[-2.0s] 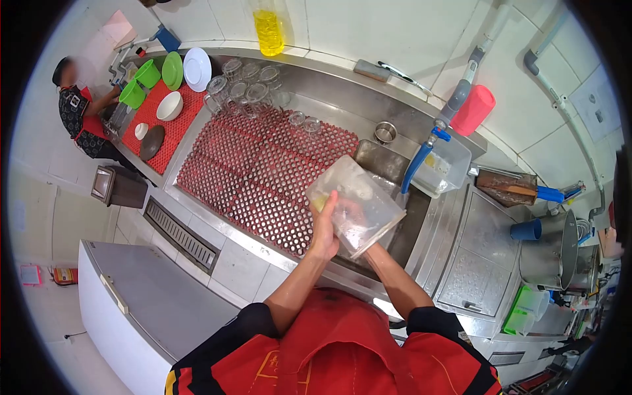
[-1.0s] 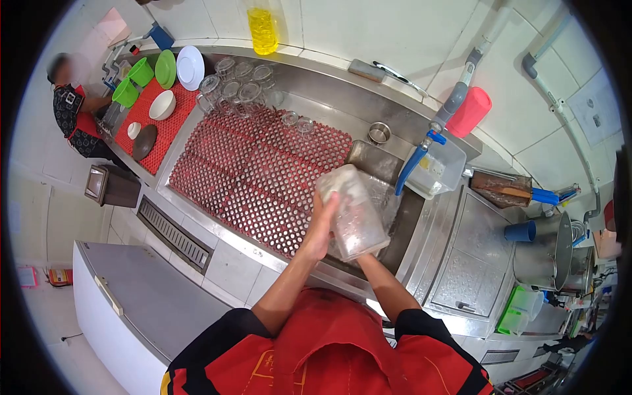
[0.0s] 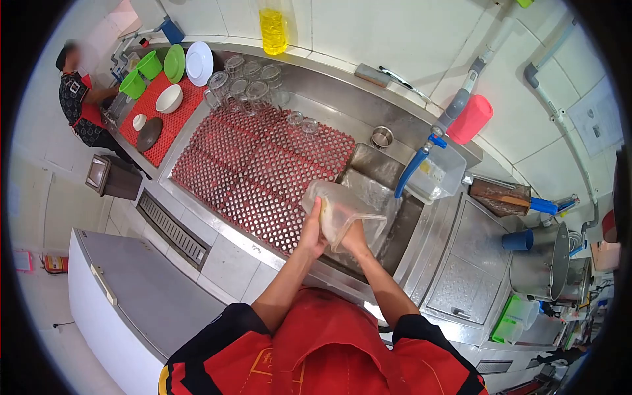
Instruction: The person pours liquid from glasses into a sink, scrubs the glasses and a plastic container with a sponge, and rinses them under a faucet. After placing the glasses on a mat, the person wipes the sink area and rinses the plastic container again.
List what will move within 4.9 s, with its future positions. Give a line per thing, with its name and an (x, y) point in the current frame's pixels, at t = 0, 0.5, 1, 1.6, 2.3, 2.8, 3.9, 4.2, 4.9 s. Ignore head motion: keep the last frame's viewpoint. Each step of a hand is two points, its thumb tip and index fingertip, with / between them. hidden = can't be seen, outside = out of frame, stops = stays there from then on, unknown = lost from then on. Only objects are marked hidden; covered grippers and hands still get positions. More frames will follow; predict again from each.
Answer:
clear plastic container: (342, 214) (334, 192) (323, 194) (332, 197) (347, 197) (339, 209) (368, 216) (375, 225) (379, 213)
soapy yellow sponge: (326, 210) (330, 224) (355, 190) (334, 217) (359, 234) (363, 190) (360, 211) (441, 188) (433, 177)
left hand: (316, 198)/(325, 201) (317, 188)/(316, 181) (314, 189)/(294, 193) (318, 189)/(334, 193) (324, 192)/(345, 195) (317, 200)/(335, 201) (355, 240)/(346, 205) (361, 243)/(360, 210) (382, 228)/(365, 207)
right hand: (326, 221)/(330, 211) (329, 225)/(323, 217) (354, 212)/(352, 202) (343, 235)/(332, 225) (367, 248)/(361, 241) (369, 195)/(365, 188) (373, 222)/(369, 214) (446, 202)/(448, 193) (387, 199)/(384, 195)

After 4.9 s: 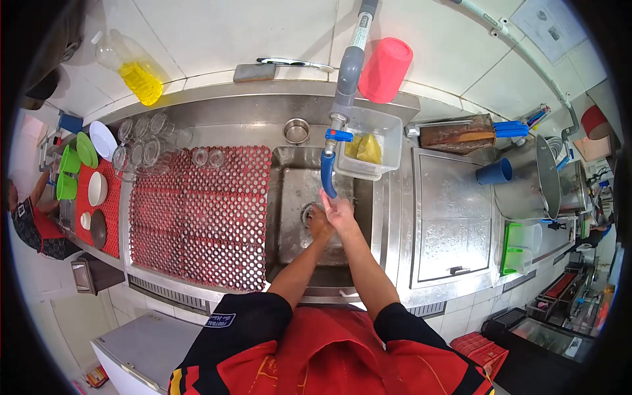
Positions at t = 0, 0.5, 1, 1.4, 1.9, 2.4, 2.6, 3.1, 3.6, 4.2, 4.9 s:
clear plastic container: (331, 205) (328, 203) (329, 202) (324, 223) (331, 213) (332, 219) (334, 220) (332, 224) (332, 243) (326, 231) (328, 238)
left hand: (340, 220)/(314, 206) (333, 203)/(314, 195) (336, 196)/(313, 183) (307, 211)/(318, 217) (334, 207)/(314, 193) (336, 234)/(318, 205) (333, 236)/(316, 204) (316, 199)/(327, 215) (332, 238)/(327, 208) (308, 220)/(319, 219) (329, 211)/(343, 225)
right hand: (331, 190)/(327, 187) (334, 193)/(328, 191) (351, 210)/(347, 203) (343, 212)/(350, 205) (337, 214)/(346, 201) (344, 232)/(345, 225) (348, 231)/(351, 221) (351, 219)/(350, 211) (356, 219)/(359, 229) (348, 227)/(357, 221) (340, 239)/(349, 237)

